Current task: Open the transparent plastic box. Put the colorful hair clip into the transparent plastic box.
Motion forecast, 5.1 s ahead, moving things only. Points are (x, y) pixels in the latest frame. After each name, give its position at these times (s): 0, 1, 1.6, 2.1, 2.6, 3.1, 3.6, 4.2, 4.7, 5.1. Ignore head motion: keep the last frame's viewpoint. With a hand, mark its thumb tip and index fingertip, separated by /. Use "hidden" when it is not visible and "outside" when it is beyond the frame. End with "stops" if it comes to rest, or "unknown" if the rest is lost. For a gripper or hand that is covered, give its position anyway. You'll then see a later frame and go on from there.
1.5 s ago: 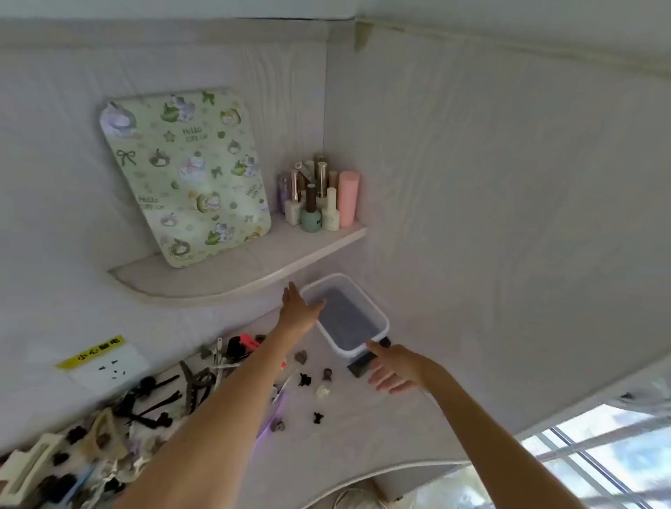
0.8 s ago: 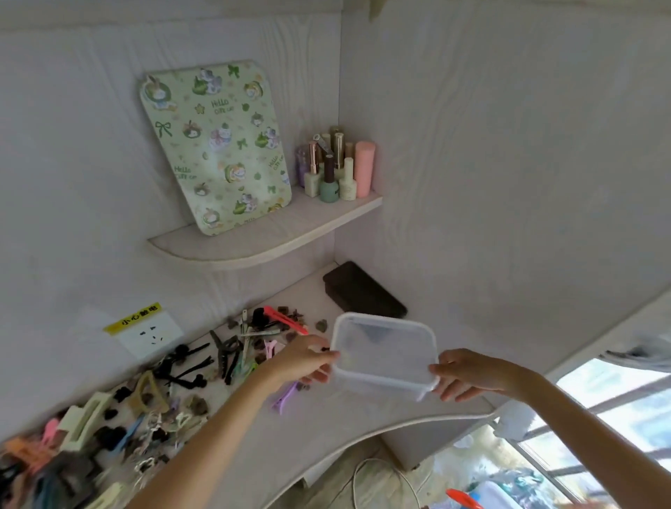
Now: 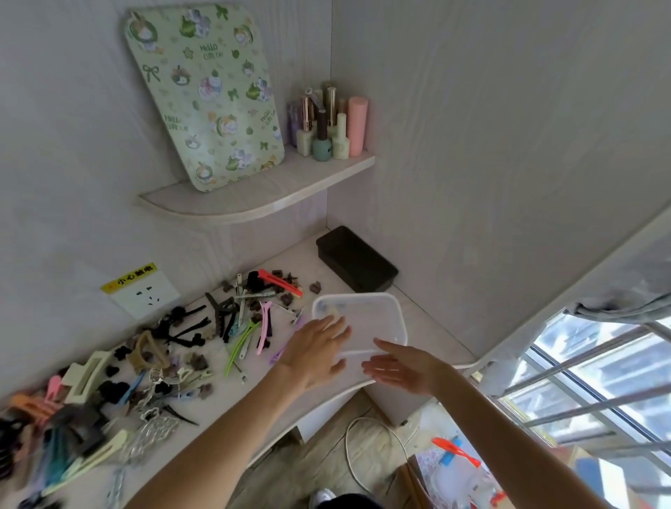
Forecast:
transparent plastic box with hinged lid: (359, 323) (376, 344) (371, 327) (373, 330) (363, 325) (345, 316) (334, 301) (300, 301) (307, 306) (307, 306)
left hand: (348, 353)/(353, 318) (339, 336)/(341, 325) (344, 346)/(355, 320) (363, 372)/(349, 322) (339, 293)/(337, 287) (325, 331)/(308, 311) (307, 320)/(299, 292) (280, 326)/(269, 303) (191, 382)/(183, 360) (168, 384)/(170, 358)
right hand: (371, 343)/(369, 359) (398, 353)/(394, 351) (369, 352)/(365, 369) (373, 356)/(379, 380) (392, 326)/(411, 301) (379, 299)/(381, 318) (322, 336)/(337, 277) (294, 285)/(302, 257) (276, 335)/(268, 331) (251, 349)/(230, 333)

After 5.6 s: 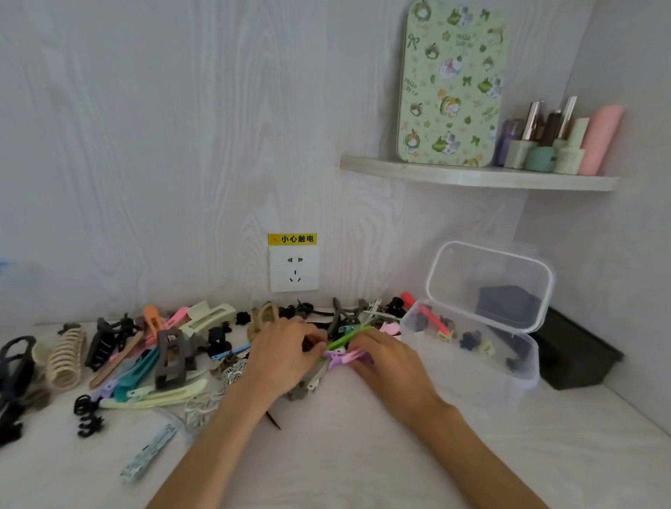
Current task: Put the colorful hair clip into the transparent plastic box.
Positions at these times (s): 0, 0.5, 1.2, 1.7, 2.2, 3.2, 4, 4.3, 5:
transparent plastic box with hinged lid: (475, 338) (475, 338) (475, 338) (467, 328) (467, 320) stops
pink and purple long hair clips: (348, 355) (353, 313) (460, 345) stops
lime green long hair clip: (348, 337) (347, 343) (389, 291) (460, 362) stops
small teal hair clip: hidden hidden hidden hidden (322, 330) (299, 297) (430, 326) stops
pale translucent hair clip: hidden hidden hidden hidden (337, 340) (327, 311) hidden hidden hidden
slim white hair clip: hidden hidden hidden hidden (315, 372) (315, 372) hidden hidden (317, 293)
slim white hair clip: hidden hidden hidden hidden hidden (332, 360) (332, 360) (330, 359) (411, 301)
left hand: (328, 336)/(330, 330) (338, 342)/(334, 342) (366, 289)/(372, 281) (406, 308)/(410, 297) (306, 324)/(318, 307) (293, 295)/(295, 292) (352, 320)/(357, 317) (318, 369)/(306, 351) (312, 305)/(320, 294)
right hand: (346, 354)/(345, 346) (354, 317)/(349, 307) (466, 333)/(452, 323) (490, 345)/(500, 306) (374, 337)/(358, 321) (336, 316)/(333, 302) (461, 316)/(448, 298) (343, 356)/(332, 337) (403, 303)/(399, 295)

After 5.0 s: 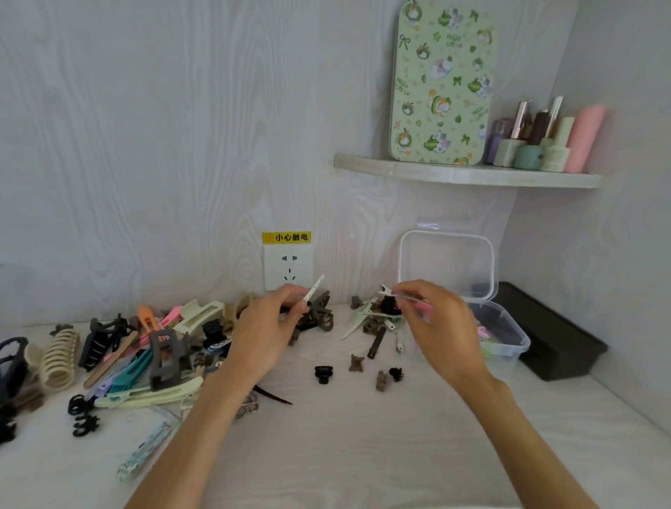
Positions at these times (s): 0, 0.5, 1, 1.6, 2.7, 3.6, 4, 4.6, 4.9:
slim white hair clip: (312, 289) (441, 276) hidden hidden hidden hidden hidden hidden hidden
slim white hair clip: (404, 297) (481, 305) hidden hidden hidden hidden hidden hidden hidden
pale green hair clip: hidden hidden hidden (365, 306) (334, 288) (335, 312) (319, 288) (432, 272) (449, 319)
slim cream hair clip: (356, 322) (356, 322) (356, 322) (356, 322) (356, 322) (356, 297) (356, 285) (461, 327) hidden
left hand: (307, 302)/(315, 292) (423, 281)/(428, 275) (450, 297)/(445, 285) (354, 313)/(354, 312) (333, 290)/(325, 286) (328, 317)/(323, 310) (320, 291)/(316, 292) (424, 278)/(427, 276) (461, 300)/(450, 285)
right hand: (396, 299)/(392, 291) (475, 309)/(466, 298) (514, 313)/(507, 292) (390, 329)/(390, 300) (378, 294)/(371, 290) (380, 307)/(380, 313) (362, 292)/(353, 278) (481, 313)/(462, 300) (504, 310)/(480, 307)

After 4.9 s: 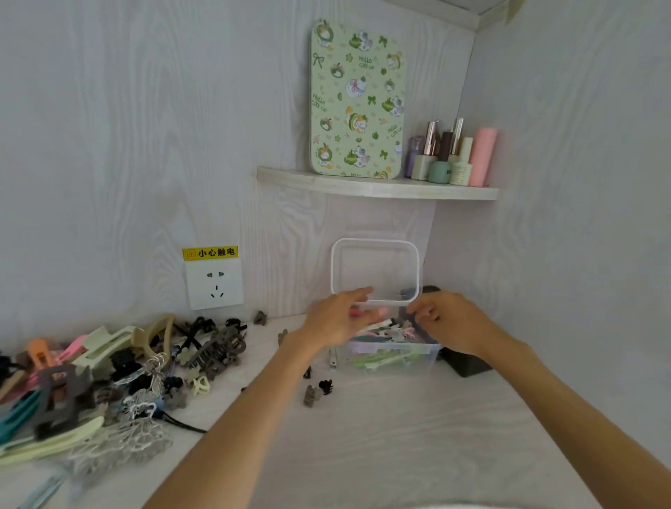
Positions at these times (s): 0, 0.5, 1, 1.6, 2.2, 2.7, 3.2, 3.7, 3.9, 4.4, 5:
transparent plastic box with hinged lid: (385, 325) (385, 325) (385, 325) (381, 323) (304, 333) (274, 335) (275, 335) (295, 330) (301, 328) (299, 331) (323, 317)
dark brown flat hair clip: (304, 358) (301, 360) (282, 349) hidden hidden hidden hidden hidden hidden hidden hidden
slim white hair clip: (333, 357) (328, 342) (344, 335) (363, 327) hidden hidden hidden hidden hidden hidden hidden
bright red long hair clip: (324, 306) (324, 306) (324, 306) (324, 306) (324, 306) (332, 307) (348, 317) (353, 321) (355, 323) (366, 321) (338, 289)
left hand: (384, 308)/(376, 293) (304, 358)/(291, 362) (270, 349)/(271, 344) (332, 300)/(326, 289) (259, 329)/(250, 298) (238, 325)/(236, 310) (219, 334)/(223, 330) (275, 342)/(266, 339) (265, 339)/(258, 339) (262, 350)/(260, 348) (299, 329)/(295, 325)
right hand: (423, 314)/(404, 313) (326, 336)/(327, 337) (313, 343)/(314, 345) (424, 322)/(426, 300) (355, 337)/(351, 320) (343, 322)/(325, 308) (356, 324)/(356, 322) (330, 297)/(322, 285) (366, 326)/(359, 315) (370, 330)/(373, 329) (348, 292)/(342, 286)

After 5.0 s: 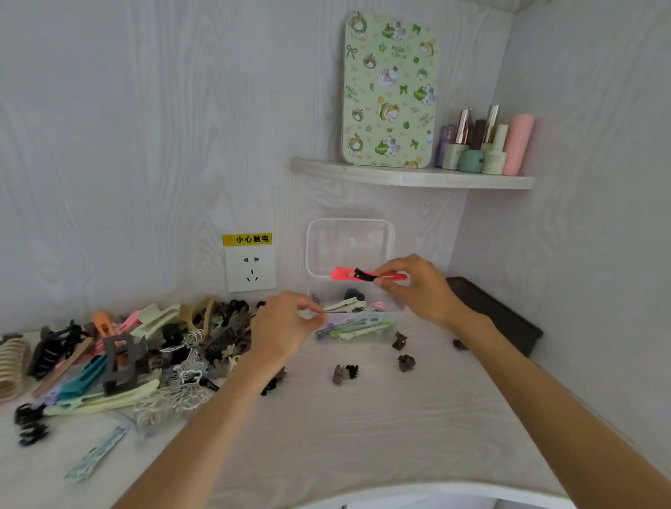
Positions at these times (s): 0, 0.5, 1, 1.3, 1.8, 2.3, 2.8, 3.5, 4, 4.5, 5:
bright red long hair clip: (367, 275) (339, 306) stops
long black hair clip: (228, 392) (228, 392) (210, 372) (229, 365) (287, 268) (349, 304) stops
light blue hair clip: hidden hidden (191, 365) (191, 365) (207, 359) (304, 273) hidden hidden hidden hidden hidden
small lilac hair clip: hidden hidden hidden hidden hidden hidden hidden hidden (211, 333) (217, 302) hidden
slim black hair clip: hidden hidden hidden hidden hidden hidden hidden (248, 315) (243, 320) (284, 271) (346, 296)
silver butterfly claw clip: (171, 400) (171, 400) (155, 376) (125, 400) (133, 397) stops
left hand: (329, 312)/(325, 308) (212, 347)/(216, 332) (157, 385)/(186, 352) (178, 352)/(169, 361) (208, 358)/(210, 347) (295, 278)/(305, 267) (229, 303)/(236, 291) (226, 339)/(207, 345) (212, 333)/(200, 340) (211, 302)/(210, 298) (330, 286)/(339, 275)
right hand: (376, 279)/(371, 274) (328, 284)/(322, 275) (223, 374)/(221, 367) (235, 360)/(232, 356) (303, 277)/(300, 269) (375, 294)/(368, 279) (355, 294)/(345, 283) (264, 318)/(269, 334) (256, 322)/(250, 313) (286, 279)/(290, 278) (365, 283)/(358, 269)

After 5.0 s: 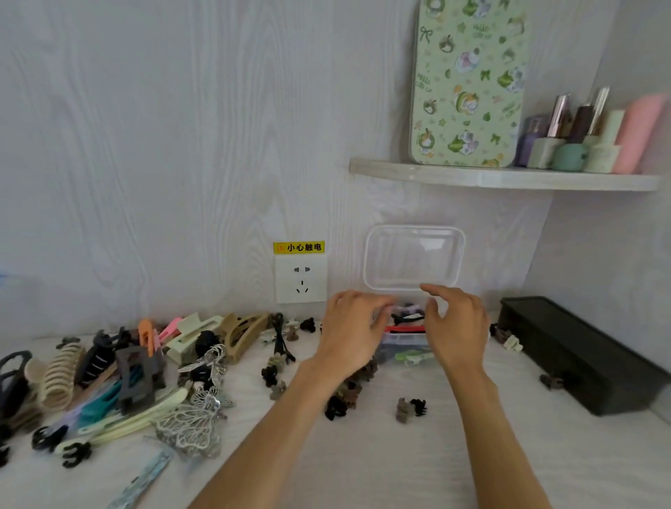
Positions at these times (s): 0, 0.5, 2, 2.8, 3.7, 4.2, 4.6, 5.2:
slim black hair clip: (281, 338) (281, 338) (265, 294) (429, 315) hidden hidden hidden hidden
small white hair clip: hidden (272, 330) (303, 317) hidden hidden hidden hidden hidden
silver butterfly claw clip: (193, 423) (193, 423) (193, 423) (193, 423) (142, 439) (246, 359) (253, 354) (253, 354)
long pale yellow hair clip: (128, 421) (128, 421) (128, 421) (128, 421) (128, 421) (128, 421) (128, 421) (154, 423)
pale blue patterned hair clip: (142, 480) (142, 480) (142, 480) (142, 480) (142, 480) (142, 480) (107, 474) (119, 408)
left hand: (391, 303)/(401, 291) (236, 335)/(250, 312) (267, 293)/(270, 305) (432, 314)/(412, 292) (129, 427)/(153, 385) (140, 423)/(133, 407) (127, 480)/(146, 410) (133, 429)/(141, 372)
right hand: (429, 300)/(421, 284) (304, 326)/(287, 311) (310, 315)/(305, 311) (458, 306)/(450, 288) (151, 436)/(145, 392) (257, 366)/(248, 344) (193, 409)/(181, 388) (198, 422)/(211, 410)

